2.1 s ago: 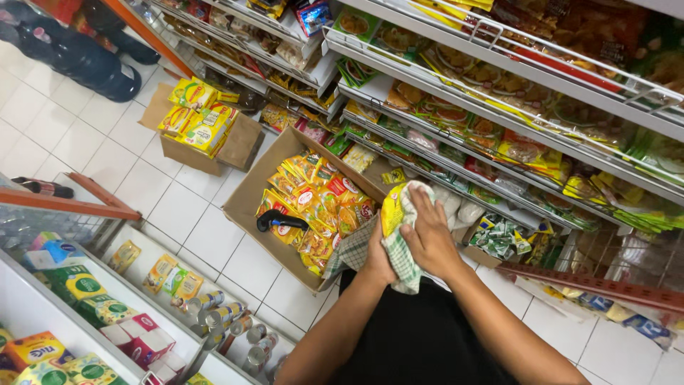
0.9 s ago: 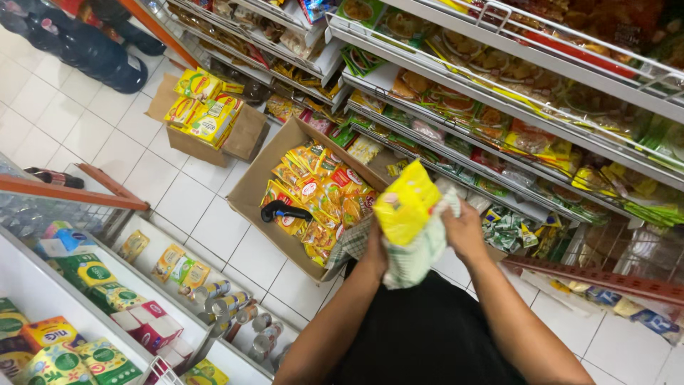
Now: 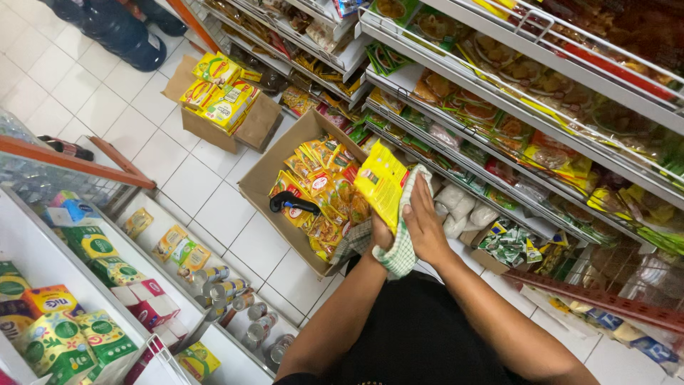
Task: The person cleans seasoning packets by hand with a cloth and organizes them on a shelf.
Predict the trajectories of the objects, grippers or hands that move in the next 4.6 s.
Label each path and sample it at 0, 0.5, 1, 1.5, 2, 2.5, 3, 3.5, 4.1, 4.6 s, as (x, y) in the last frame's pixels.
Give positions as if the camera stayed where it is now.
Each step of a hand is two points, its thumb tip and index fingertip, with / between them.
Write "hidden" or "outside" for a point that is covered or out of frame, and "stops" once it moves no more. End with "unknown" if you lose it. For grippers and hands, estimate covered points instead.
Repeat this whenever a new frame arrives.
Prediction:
yellow Sasa seasoning packet: (385, 190) (393, 191) (376, 200) (385, 235) (416, 238) (443, 239) (427, 228) (453, 225) (461, 234) (440, 203)
green and white checkered cloth: (402, 233) (392, 233) (381, 236) (405, 238) (436, 253) (461, 251) (428, 222) (425, 218) (470, 206) (483, 221)
left hand: (373, 196)/(392, 177) (387, 213)/(394, 187) (350, 198)/(381, 182) (356, 220)/(394, 207) (419, 216)/(447, 218) (449, 220)/(474, 228) (416, 208)/(439, 198) (432, 208)/(425, 196) (455, 231)/(455, 208) (421, 186)/(432, 172)
right hand: (408, 207)/(413, 177) (382, 234)/(384, 189) (385, 221)/(392, 185) (424, 188)/(420, 187) (447, 205)/(445, 197) (476, 209)/(480, 197) (434, 233)/(451, 205) (468, 213)/(456, 215) (515, 200)/(495, 205) (473, 235)/(465, 230)

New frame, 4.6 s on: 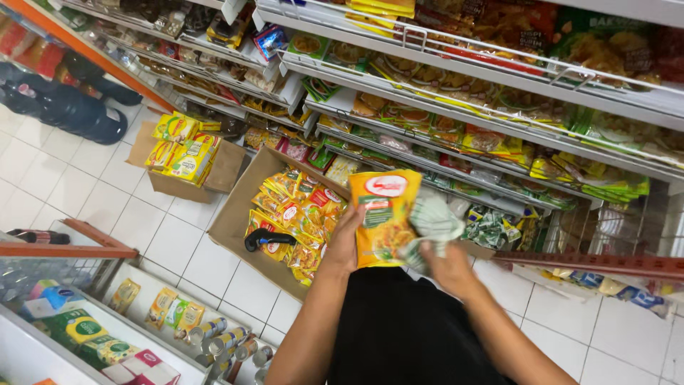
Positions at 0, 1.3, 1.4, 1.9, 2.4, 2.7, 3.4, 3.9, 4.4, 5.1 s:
yellow Sasa seasoning packet: (385, 217) (371, 213) (368, 205) (383, 222) (350, 212) (348, 214) (402, 230) (379, 214) (321, 232) (366, 247)
green and white checkered cloth: (432, 225) (386, 238) (380, 233) (394, 217) (364, 250) (381, 233) (422, 215) (383, 226) (344, 248) (386, 230)
left hand: (362, 206)/(372, 190) (343, 210)/(359, 179) (343, 201)/(380, 181) (342, 224)/(354, 185) (322, 207)/(360, 189) (308, 203)/(342, 178) (377, 209)/(415, 197) (358, 204)/(389, 191) (307, 239)/(325, 211) (346, 224)/(376, 206)
right hand: (425, 240)/(419, 236) (384, 252)/(377, 240) (378, 266)/(368, 240) (387, 213)/(381, 193) (361, 297)/(357, 279) (371, 269)/(363, 241) (408, 222)/(413, 189) (363, 251)/(362, 230) (336, 295)/(326, 280) (393, 206)/(388, 201)

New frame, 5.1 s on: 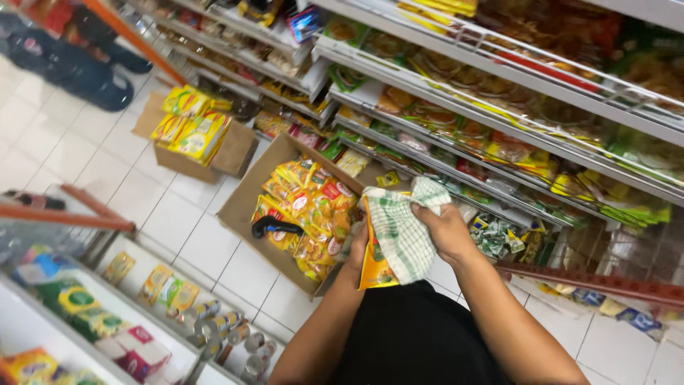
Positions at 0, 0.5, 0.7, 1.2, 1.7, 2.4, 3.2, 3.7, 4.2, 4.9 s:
yellow Sasa seasoning packet: (382, 244) (421, 255) (399, 260) (380, 275) (395, 281) (362, 232) (376, 205) (375, 202) (370, 213) (371, 207)
green and white checkered cloth: (404, 230) (448, 232) (427, 242) (386, 246) (395, 234) (395, 242) (393, 229) (406, 224) (395, 225) (395, 250)
left hand: (365, 219)/(396, 204) (412, 231)/(443, 235) (394, 235)/(419, 237) (378, 251)/(397, 246) (393, 249)/(417, 259) (325, 221)/(362, 202) (350, 188)/(387, 181) (341, 190)/(382, 175) (344, 197)/(376, 188) (353, 194)/(367, 171)
right hand: (415, 206)/(409, 200) (474, 210)/(463, 214) (432, 234)/(430, 230) (389, 241)/(390, 237) (399, 221)/(404, 232) (392, 239)/(383, 244) (377, 272)/(368, 241) (377, 239)/(376, 220) (377, 229)/(377, 209) (372, 257)/(369, 236)

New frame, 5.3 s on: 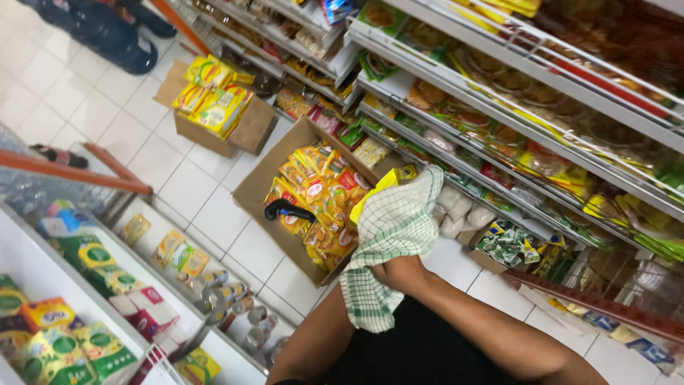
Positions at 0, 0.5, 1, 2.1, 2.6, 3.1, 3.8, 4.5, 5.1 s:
yellow Sasa seasoning packet: (376, 203) (332, 262) (290, 282) (216, 264) (195, 231) (216, 209) (217, 221) (324, 235) (508, 343)
green and white checkered cloth: (390, 241) (377, 275) (360, 222) (371, 233) stops
black handheld barcode scanner: (286, 210) (286, 210) (286, 210) (282, 213) (296, 212) (280, 218) (292, 231) (296, 241) (296, 241)
left hand: (386, 222)/(412, 219) (332, 237)/(353, 226) (266, 272)/(283, 252) (186, 253)/(211, 232) (167, 223)/(191, 202) (187, 203)/(206, 185) (190, 214)/(210, 196) (309, 219)/(317, 208) (502, 331)/(506, 322)
right hand: (367, 256)/(364, 228) (369, 280)/(354, 267) (372, 214)/(375, 200) (294, 223)/(303, 209) (308, 226)/(317, 207) (285, 247)/(294, 239) (300, 250)/(304, 237) (314, 255)/(325, 221) (560, 341)/(526, 321)

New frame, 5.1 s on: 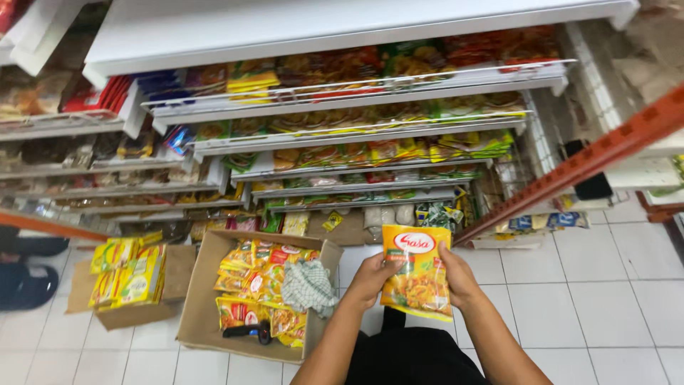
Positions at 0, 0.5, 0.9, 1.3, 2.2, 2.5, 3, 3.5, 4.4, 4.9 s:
yellow Sasa seasoning packet: (417, 272) (449, 243) (440, 259) (451, 117) outside outside outside outside outside (245, 11)
left hand: (401, 265)/(405, 259) (436, 239)/(434, 227) (431, 249)/(425, 235) (435, 113)/(418, 72) outside (462, 7)/outside (448, 4)/outside outside outside (236, 25)/(230, 5)
right hand: (440, 245)/(420, 250) (479, 258)/(473, 241) (466, 271)/(465, 250) (492, 134)/(495, 109) (462, 37)/outside (463, 37)/outside (448, 39)/outside (441, 37)/outside (431, 15)/outside (254, 58)/(240, 9)

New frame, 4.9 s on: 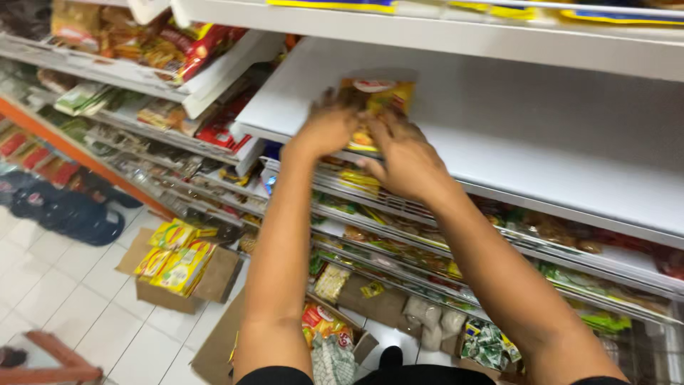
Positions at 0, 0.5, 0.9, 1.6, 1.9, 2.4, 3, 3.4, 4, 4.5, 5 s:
yellow Sasa seasoning packet: (374, 112) (287, 100) (283, 94) (278, 93) (292, 101) (299, 108) (295, 98) (298, 103) (299, 102) stops
left hand: (361, 117)/(364, 94) (241, 95)/(245, 103) (245, 108)/(241, 96) (253, 90)/(248, 85) (254, 94)/(248, 79) (285, 92)/(271, 81) (280, 77)/(274, 65) (299, 88)/(295, 73) (296, 84)/(286, 68) (296, 81)/(282, 63) (299, 75)/(284, 63)
right hand: (361, 163)/(370, 116) (293, 165)/(283, 121) (285, 155)/(282, 108) (288, 150)/(292, 101) (283, 154)/(296, 107) (284, 139)/(311, 102) (286, 144)/(301, 104) (284, 144)/(295, 100) (286, 141)/(302, 92) (291, 153)/(294, 113) (293, 159)/(291, 116)

